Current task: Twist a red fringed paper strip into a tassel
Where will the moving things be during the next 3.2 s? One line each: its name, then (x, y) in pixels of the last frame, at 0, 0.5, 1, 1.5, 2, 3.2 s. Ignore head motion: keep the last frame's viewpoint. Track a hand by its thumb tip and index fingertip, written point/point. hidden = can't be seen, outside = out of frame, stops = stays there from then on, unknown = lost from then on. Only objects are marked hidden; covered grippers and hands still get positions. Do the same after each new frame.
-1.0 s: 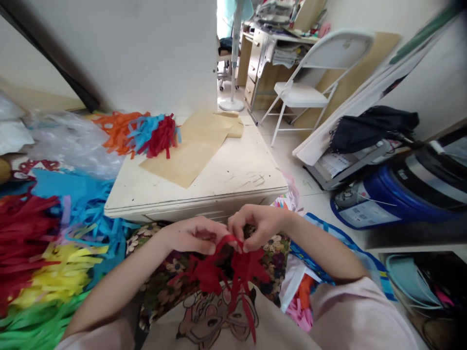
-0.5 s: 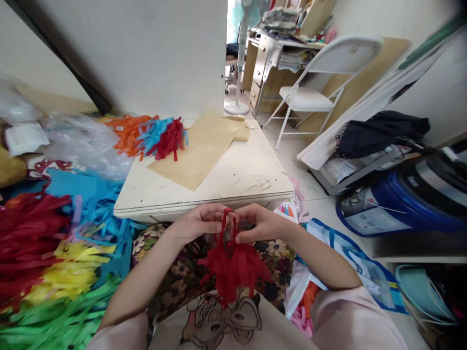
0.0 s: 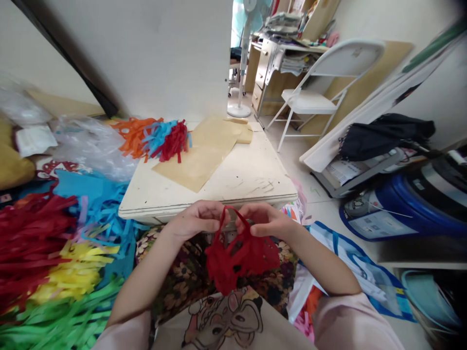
red fringed paper strip: (237, 253) (238, 248) (232, 247) (228, 237) (250, 259) (238, 265)
left hand: (222, 227)/(226, 221) (224, 222)/(229, 215) (229, 214)/(228, 212) (229, 209)/(230, 205) (225, 232)/(221, 236) (223, 253)/(225, 252)
right hand: (250, 231)/(241, 224) (241, 224)/(240, 226) (229, 218)/(230, 219) (230, 212)/(230, 212) (237, 237)/(240, 241) (231, 256)/(232, 255)

